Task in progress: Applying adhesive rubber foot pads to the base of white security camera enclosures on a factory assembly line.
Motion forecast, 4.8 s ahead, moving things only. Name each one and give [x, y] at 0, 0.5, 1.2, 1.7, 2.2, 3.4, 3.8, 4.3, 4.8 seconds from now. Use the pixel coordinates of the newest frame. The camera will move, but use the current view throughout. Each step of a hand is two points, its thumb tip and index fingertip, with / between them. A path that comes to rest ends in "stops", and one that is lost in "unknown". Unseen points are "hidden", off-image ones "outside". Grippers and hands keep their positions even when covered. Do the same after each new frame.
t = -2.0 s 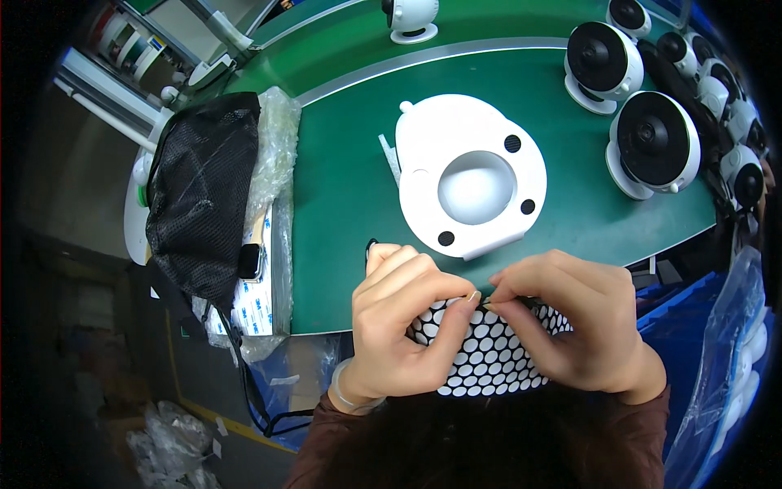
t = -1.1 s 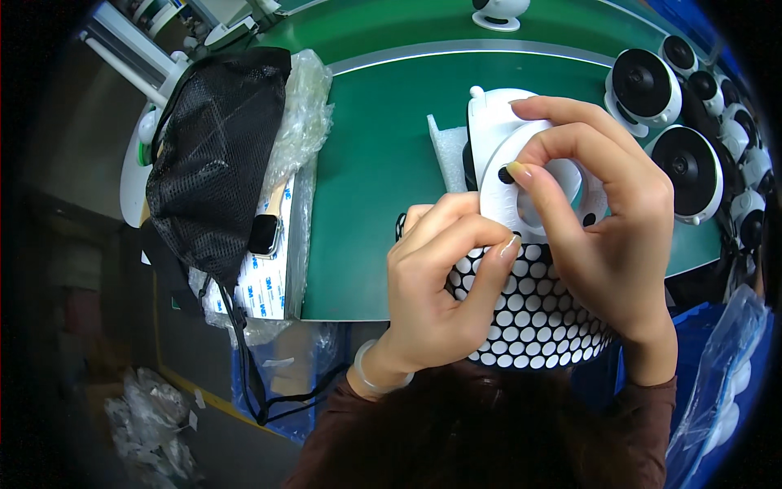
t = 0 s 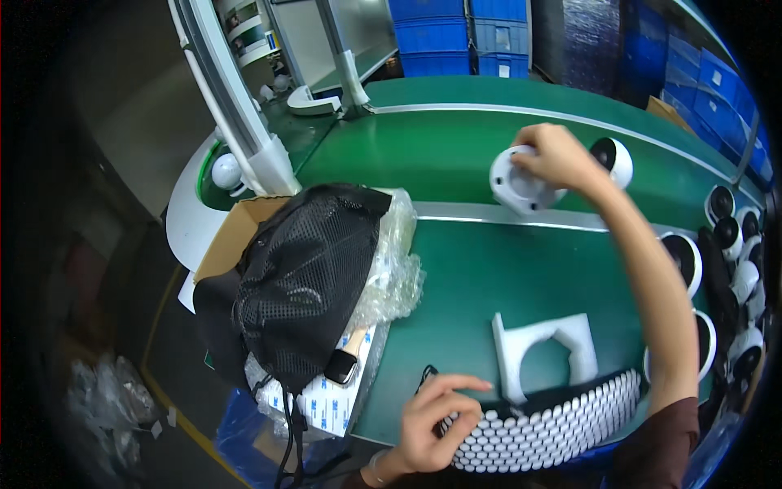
white security camera enclosure: [528, 180] [502, 149] [571, 176] stops
sheet of adhesive foot pads: [532, 434] [518, 423] [536, 449] [535, 427] [526, 454] [523, 459] [531, 446] [526, 429] [527, 435]
left hand: [472, 411]/[474, 410] [471, 416]/[470, 416] [466, 403]/[463, 403] [489, 403]/[486, 401] [496, 430]/[506, 429] [486, 441]/[495, 436] [514, 433]/[508, 427] [524, 413]/[518, 403] [509, 424]/[509, 421]
right hand: [514, 163]/[521, 161] [530, 190]/[509, 182] [596, 467]/[589, 446] outside [599, 480]/[588, 448] [558, 457]/[564, 443] [571, 443]/[571, 430] outside/[644, 481] [550, 432]/[552, 419]

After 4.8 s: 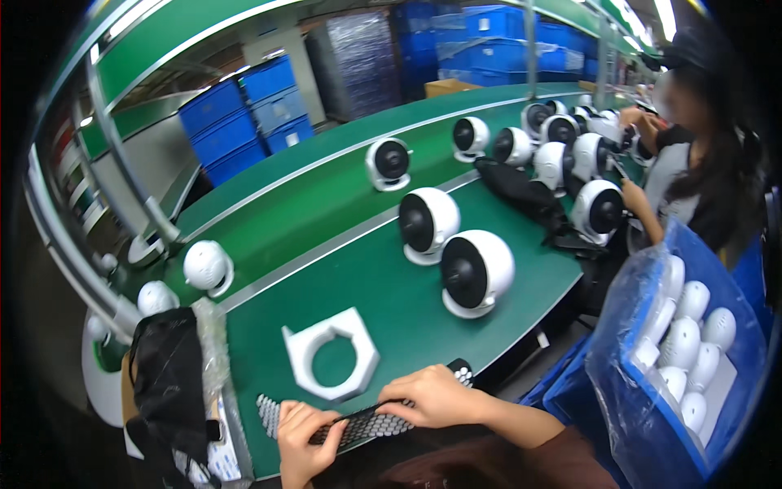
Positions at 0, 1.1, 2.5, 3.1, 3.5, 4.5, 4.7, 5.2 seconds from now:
white security camera enclosure: [208, 267] [224, 255] [273, 352] [287, 344] stops
sheet of adhesive foot pads: [364, 424] [344, 430] [337, 406] [340, 404] [331, 430] [341, 433] [339, 433] [327, 429]
left hand: [341, 423]/[335, 420] [349, 421]/[341, 416] [320, 403]/[316, 402] [322, 401]/[319, 401] [313, 425]/[309, 416] [325, 416]/[322, 415] [321, 416]/[320, 417] [309, 412]/[307, 411]
right hand: [383, 412]/[382, 402] [238, 280]/[214, 235] [275, 301]/[265, 279] [305, 332]/[293, 291] [373, 391]/[378, 381] [342, 410]/[335, 404] [338, 407]/[332, 401] [329, 406]/[320, 398]

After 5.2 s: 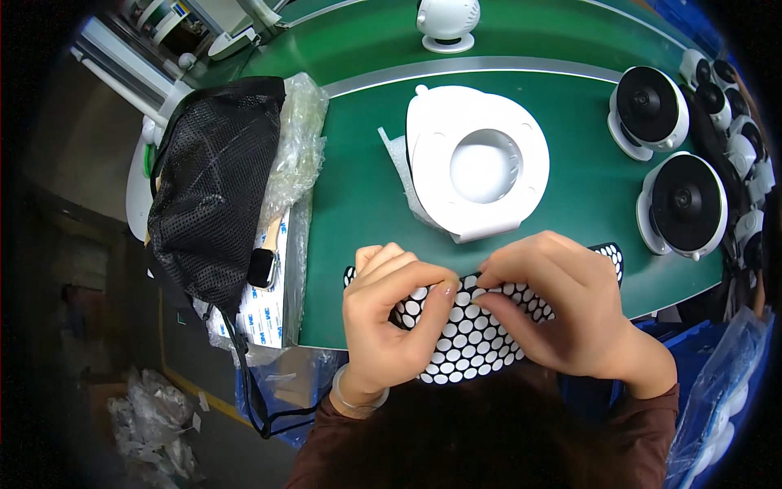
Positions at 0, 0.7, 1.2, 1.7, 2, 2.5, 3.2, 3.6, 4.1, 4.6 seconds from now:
sheet of adhesive foot pads: [474, 330] [474, 320] [480, 296] [476, 297] [476, 305] [491, 328] [496, 316] [501, 323] [487, 283] [486, 286]
round black rubber foot pad: hidden hidden [456, 213] [454, 215] [439, 217] stops
round black rubber foot pad: hidden hidden hidden hidden hidden hidden [500, 283] [500, 282] [526, 204] [523, 203]
left hand: [446, 285]/[446, 284] [449, 290]/[451, 282] [464, 266]/[467, 255] [463, 265]/[463, 254] [447, 286]/[450, 271] [469, 300]/[475, 297] [473, 283]/[478, 282] [472, 280]/[476, 282] [459, 260]/[456, 255] [465, 263]/[462, 256]
right hand: [493, 293]/[497, 280] [509, 276]/[506, 263] [479, 206]/[480, 193] [481, 206]/[483, 200] [501, 206]/[494, 166] [530, 296]/[524, 284] [526, 287]/[527, 279] [530, 286]/[531, 274] [537, 201]/[539, 196] [537, 199]/[537, 195]

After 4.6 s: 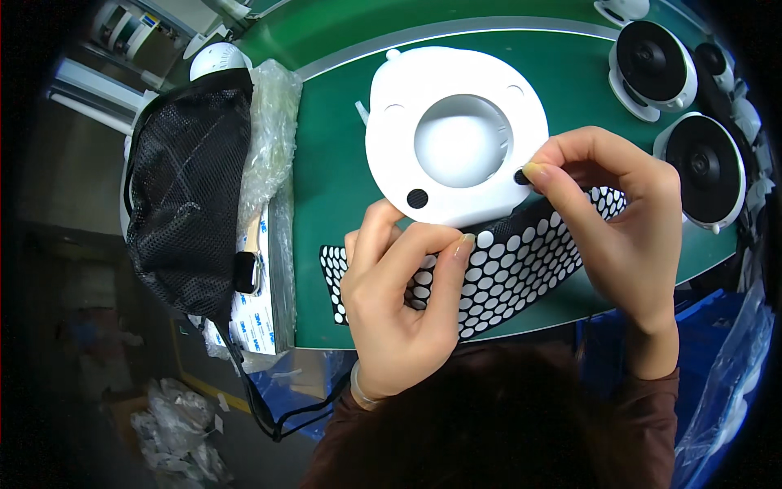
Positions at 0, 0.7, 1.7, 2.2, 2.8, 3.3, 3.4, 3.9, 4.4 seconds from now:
sheet of adhesive foot pads: [486, 275] [467, 300] [501, 319] [500, 323] [501, 328] [498, 330] [498, 330] [479, 276] [480, 274]
round black rubber foot pad: hidden hidden [501, 279] [497, 276] [499, 276] [493, 279] [490, 278] [521, 113] [515, 116]
left hand: [460, 250]/[456, 243] [405, 300]/[407, 292] [472, 283]/[476, 279] [466, 278]/[470, 278] [464, 281]/[468, 282] [456, 284]/[464, 284] [454, 285]/[462, 287] [424, 256]/[424, 244] [429, 253]/[429, 241]
right hand: [539, 170]/[538, 165] [575, 208]/[564, 164] [531, 281]/[531, 274] [526, 278]/[526, 268] [529, 280]/[524, 271] [526, 283]/[524, 274] [527, 281]/[525, 275] [544, 102]/[544, 107] [532, 102]/[538, 108]

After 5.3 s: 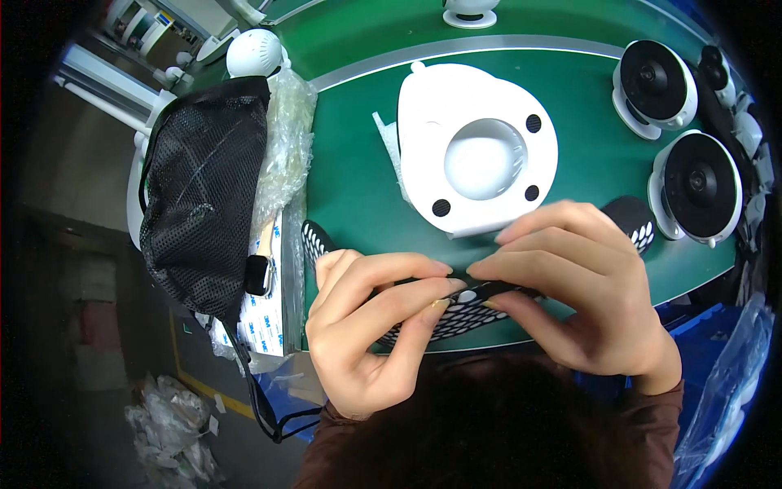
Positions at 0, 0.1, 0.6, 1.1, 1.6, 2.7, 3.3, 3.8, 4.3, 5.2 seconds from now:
white security camera enclosure: [477, 148] [477, 148] [477, 148] [477, 148] [477, 148] [477, 148] [479, 144] [368, 20] [406, 11] outside
white security camera enclosure: hidden hidden hidden hidden hidden [240, 55] [240, 55] [240, 55] [240, 55] outside
sheet of adhesive foot pads: [464, 312] [474, 315] [478, 315] [479, 314] [477, 312] [478, 278] [475, 281] [448, 296] stops
round black rubber foot pad: [441, 208] [441, 208] [441, 208] [441, 208] [441, 208] [441, 208] [441, 208] [330, 38] hidden hidden
round black rubber foot pad: [532, 193] [532, 193] [532, 193] [532, 193] [532, 193] [532, 193] [532, 193] [376, 38] hidden hidden
round black rubber foot pad: hidden hidden hidden [484, 273] [480, 269] [450, 135] [365, 37] [335, 11] hidden hidden
left hand: [439, 305]/[445, 284] [453, 307]/[457, 286] [449, 288]/[457, 276] [449, 285]/[457, 273] [446, 280]/[454, 269] [463, 252]/[457, 246] [461, 252]/[455, 246] [410, 299]/[403, 294] [420, 316]/[409, 307] [415, 303]/[404, 294]
right hand: [512, 296]/[494, 272] [514, 300]/[500, 277] [517, 289]/[511, 279] [511, 281]/[509, 276] [511, 277]/[504, 270] [479, 120]/[486, 112] [447, 112]/[437, 51] [353, 9]/outside [440, 33]/[423, 36] outside

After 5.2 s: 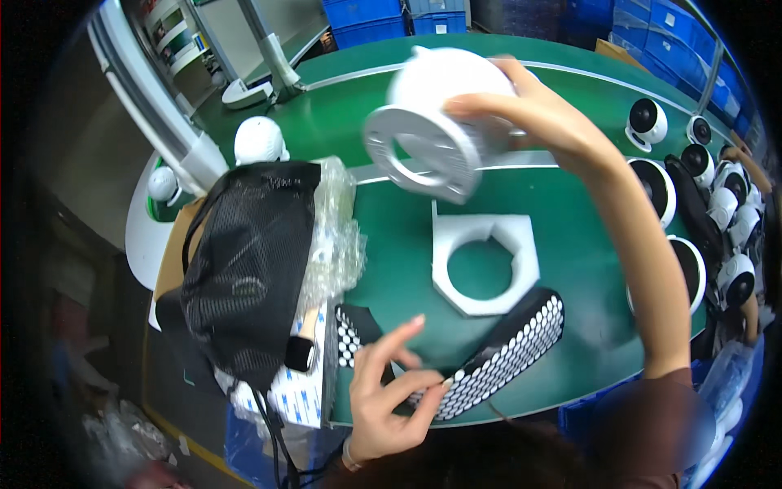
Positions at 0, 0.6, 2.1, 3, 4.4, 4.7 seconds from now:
white security camera enclosure: [502, 94] [545, 92] stops
white security camera enclosure: [442, 120] [495, 258] stops
sheet of adhesive foot pads: [470, 379] [496, 373] [508, 383] [477, 380] [501, 357] [500, 359]
round black rubber foot pad: hidden hidden [512, 356] hidden [523, 239] [522, 241]
left hand: [442, 387]/[437, 380] [485, 362]/[476, 362] [492, 357]/[493, 357] [440, 336]/[436, 340] [489, 347]/[490, 342] [487, 354]/[488, 348]
right hand: [447, 114]/[476, 77] [510, 202]/[493, 187] [521, 362]/[526, 353] [485, 346]/[495, 338] [538, 233]/[538, 234] [540, 222]/[543, 200]

